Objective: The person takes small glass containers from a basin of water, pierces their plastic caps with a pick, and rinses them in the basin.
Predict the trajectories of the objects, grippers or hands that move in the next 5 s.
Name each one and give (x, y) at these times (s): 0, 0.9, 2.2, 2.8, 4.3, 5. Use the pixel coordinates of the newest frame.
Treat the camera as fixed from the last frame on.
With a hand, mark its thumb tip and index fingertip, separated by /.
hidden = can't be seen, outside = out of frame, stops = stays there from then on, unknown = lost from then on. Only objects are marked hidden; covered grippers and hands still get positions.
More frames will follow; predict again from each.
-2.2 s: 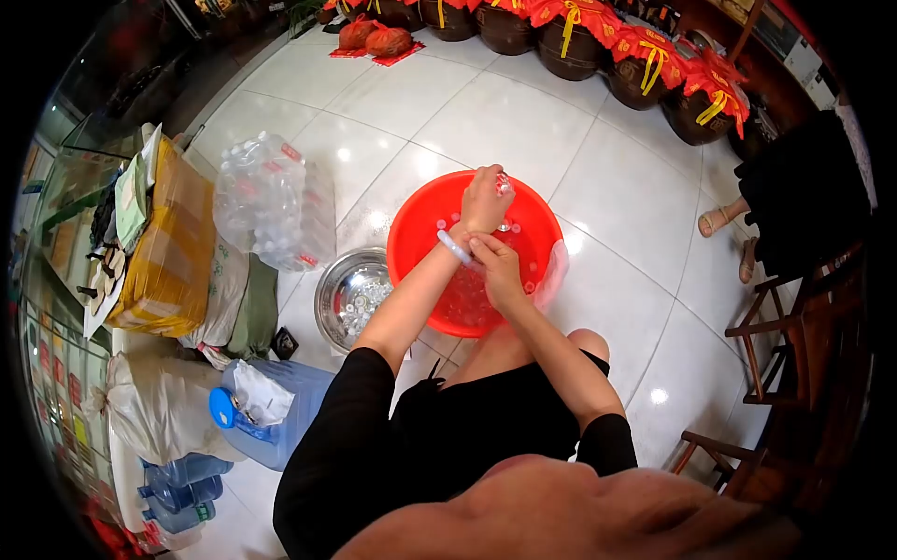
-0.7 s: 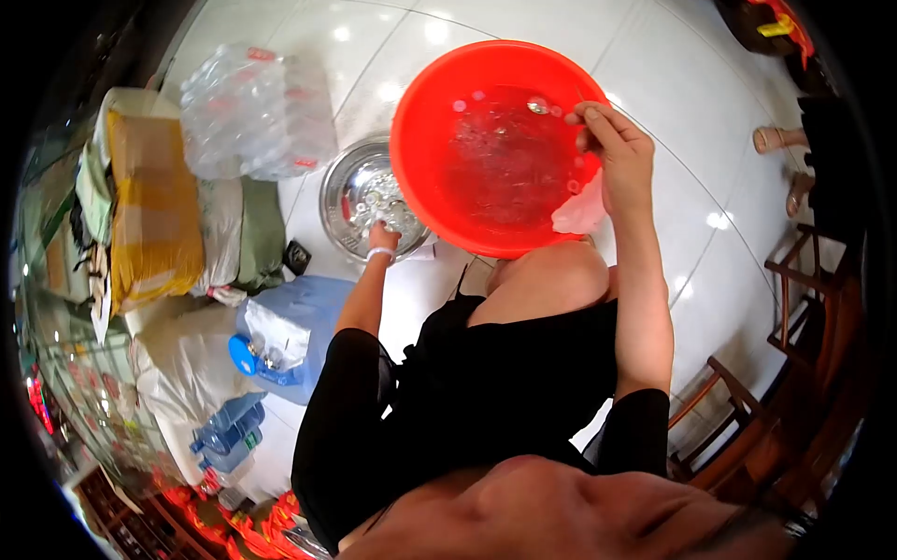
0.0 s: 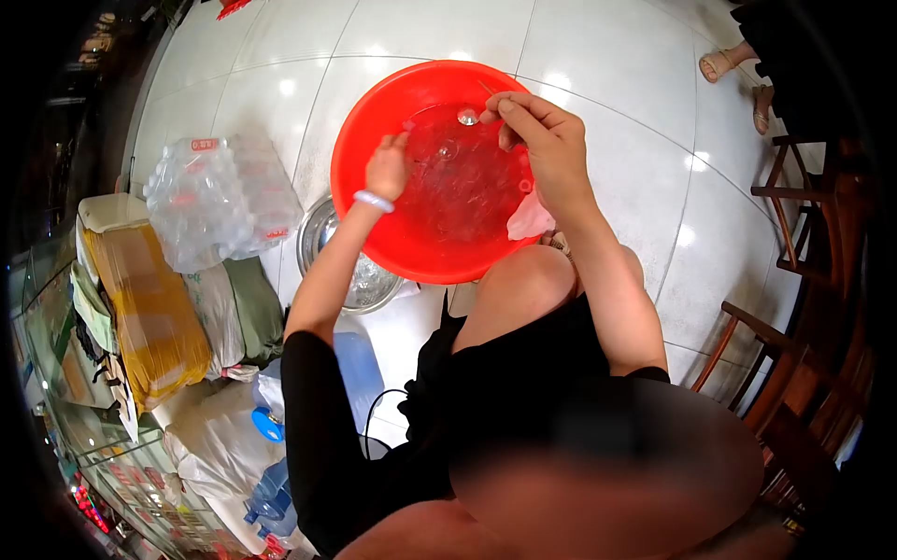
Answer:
wooden toothpick: (488, 90) (491, 90) (469, 107) (465, 112) (454, 125) (552, 56)
bunch of translucent plastic caps: hidden (436, 158) (447, 182) (440, 180) (442, 182) hidden
left hand: (396, 157)/(397, 138) (437, 160)/(440, 155) (468, 186)/(461, 166) (430, 171)/(442, 156) (427, 190)/(437, 153) (463, 156)/(462, 149)
right hand: (507, 106)/(491, 107) (517, 105)/(498, 104) (493, 118)/(481, 121) (489, 122)/(479, 123) (481, 131)/(475, 131) (567, 78)/(549, 73)

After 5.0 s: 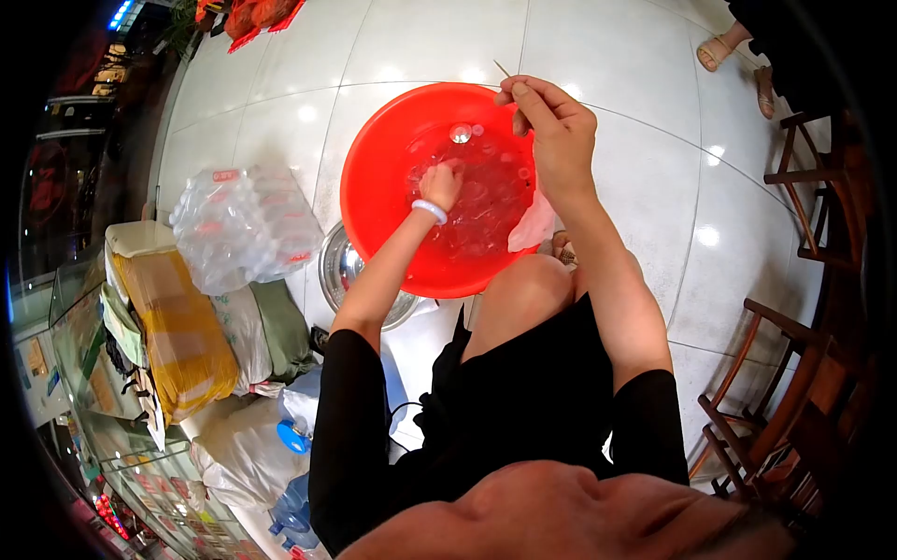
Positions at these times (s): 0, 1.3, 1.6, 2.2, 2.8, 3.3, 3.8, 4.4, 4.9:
wooden toothpick: (503, 70) (488, 83) (487, 86) (485, 87) (440, 169) (440, 168) (435, 164) (438, 170) (442, 169)
left hand: (460, 173)/(460, 167) (423, 182)/(458, 174) (419, 186)/(459, 180) (420, 174)/(456, 188) (404, 175)/(437, 190) (411, 175)/(448, 189) (411, 173)/(446, 186) (409, 175)/(440, 191) (409, 180)/(432, 196)
right hand: (520, 88)/(504, 86) (501, 99)/(488, 100) (502, 102)/(489, 103) (500, 104)/(486, 102) (461, 167)/(455, 164) (453, 170)/(452, 170) (455, 166)/(453, 165) (457, 168)/(454, 167) (464, 167)/(462, 166)

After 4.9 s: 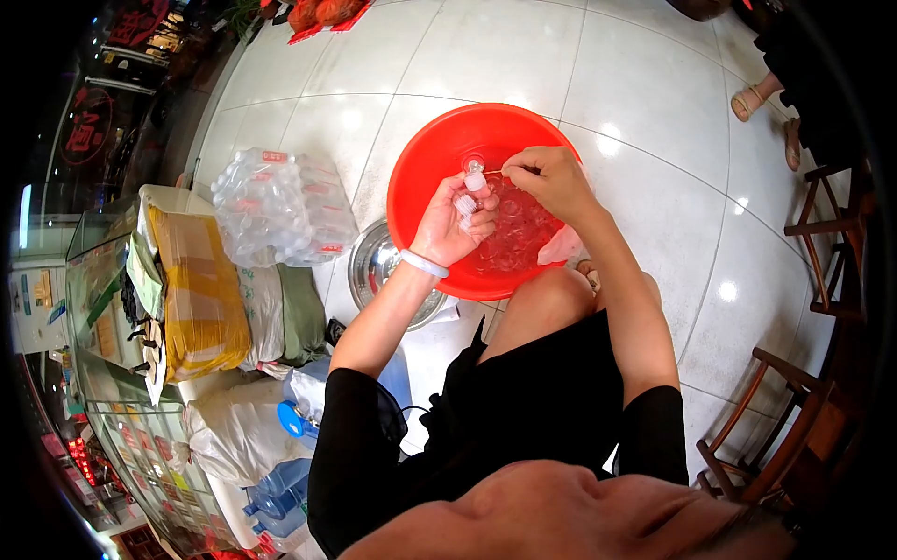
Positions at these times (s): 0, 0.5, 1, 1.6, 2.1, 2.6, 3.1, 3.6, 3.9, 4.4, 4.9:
wooden toothpick: (493, 172) (489, 184) (487, 191) (485, 194) (488, 191) (486, 196) (491, 190) (488, 191) (486, 194) (486, 196) (493, 183)
left hand: (463, 177)/(481, 193) (458, 183)/(475, 202) (460, 182)/(473, 208) (464, 183)/(478, 207) (459, 185)/(462, 214) (461, 185)/(463, 218) (462, 182)/(466, 217) (461, 183)/(464, 218) (465, 182)/(467, 218) (465, 185)/(478, 215) (465, 181)/(494, 197)
right hand: (513, 172)/(510, 172) (507, 182)/(503, 181) (506, 189)/(503, 190) (498, 195)/(495, 199) (509, 186)/(506, 188) (503, 194)/(500, 196) (510, 188)/(507, 191) (507, 190)/(504, 190) (504, 194)/(501, 195) (502, 193)/(499, 196) (508, 183)/(506, 186)

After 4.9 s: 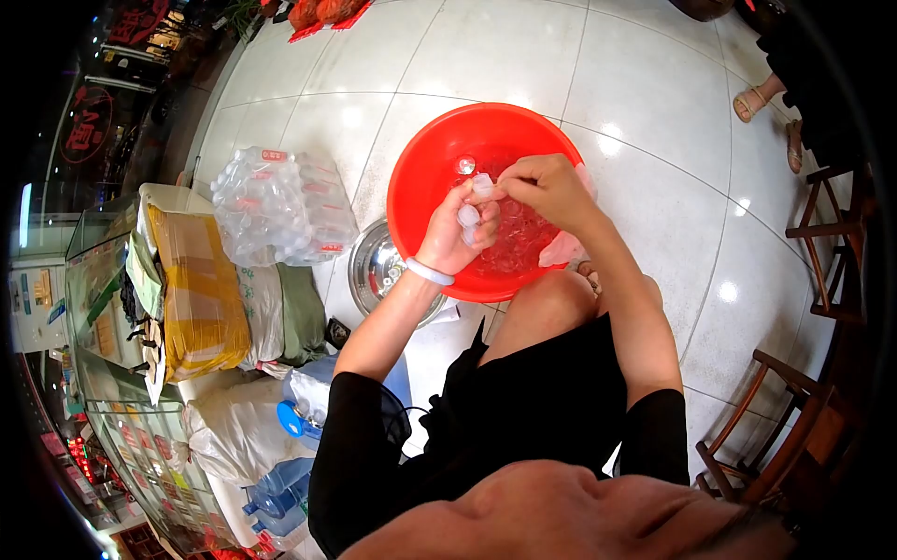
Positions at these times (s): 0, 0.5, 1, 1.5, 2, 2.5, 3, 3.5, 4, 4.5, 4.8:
wooden toothpick: (495, 185) (493, 186) (491, 188) (496, 180) (494, 186) (488, 188) (510, 149) (520, 137) (519, 132) (532, 126) (548, 113)
bunch of translucent plastic caps: (472, 206) (468, 207) (475, 209) (471, 203) (476, 200) (464, 200) (449, 190) hidden hidden hidden (477, 192)
left hand: (466, 183)/(496, 199) (462, 185)/(500, 197) (470, 187)/(505, 201) (471, 193)/(487, 191) (485, 202)/(486, 183) (481, 205)/(467, 189) (462, 193)/(463, 188) (485, 227)/(482, 222) (475, 224)/(478, 219) (470, 218)/(469, 216) (489, 202)/(496, 201)

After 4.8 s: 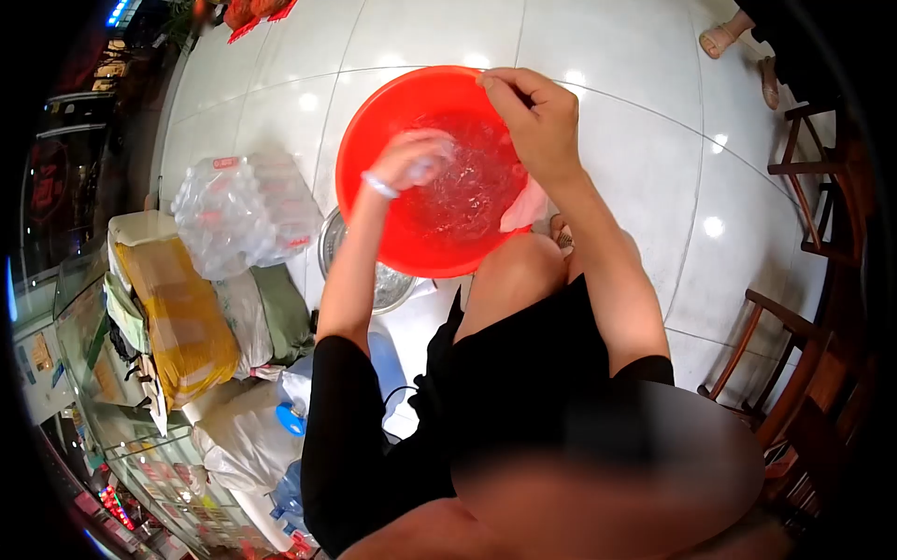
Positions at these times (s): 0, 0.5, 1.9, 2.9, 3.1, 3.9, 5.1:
wooden toothpick: (472, 71) (462, 71) (459, 71) (446, 78) (447, 82) (459, 77) (455, 92)
silver-topped bottle stopper: (408, 142) (408, 142) (408, 142) (408, 142) (408, 142) (405, 146) (411, 167)
translucent plastic cap: hidden hidden hidden (444, 167) (437, 172) hidden (388, 190)
left hand: (438, 172)/(446, 169) (433, 201)/(431, 193) (330, 215)/(325, 206) (433, 155)/(456, 161) (422, 162)/(448, 167) (414, 157)/(395, 149) (401, 175)/(422, 154)
right hand: (491, 84)/(484, 80) (484, 85)/(480, 83) (479, 83)/(473, 79) (470, 93)/(463, 88) (469, 98)/(462, 92) (482, 92)/(474, 87) (480, 108)/(472, 104)

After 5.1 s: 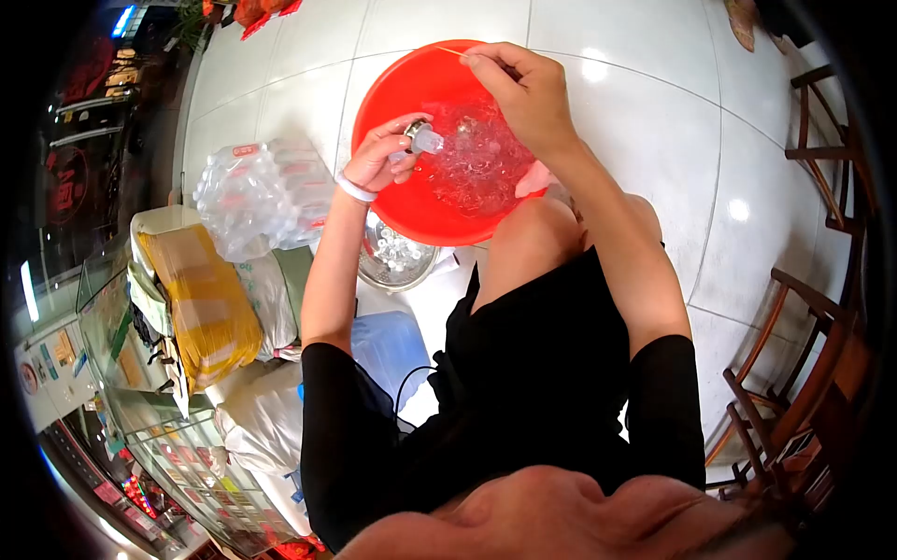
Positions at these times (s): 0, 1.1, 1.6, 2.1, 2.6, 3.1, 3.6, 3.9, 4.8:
wooden toothpick: (450, 50) (457, 42) (443, 56) (442, 67) (434, 69) (435, 78) (431, 71) (432, 63) (438, 52)
silver-topped bottle stopper: (423, 137) hidden (436, 152) (375, 166) (374, 172) hidden hidden hidden hidden
translucent plastic cap: (398, 155) hidden hidden (369, 199) (359, 201) hidden hidden hidden hidden
left hand: (409, 139)/(430, 120) (435, 189)/(432, 181) (438, 157)/(434, 147) (344, 163)/(386, 152) (343, 192)/(363, 149) (361, 237)/(365, 242) (374, 235)/(367, 235) (364, 147)/(363, 136) (439, 127)/(458, 126)
right hand: (476, 63)/(468, 61) (472, 48)/(462, 46) (460, 64)/(458, 61) (459, 75)/(456, 73) (452, 79)/(449, 77) (450, 82)/(448, 80) (450, 79)/(446, 75) (451, 68)/(445, 64) (462, 63)/(455, 59)

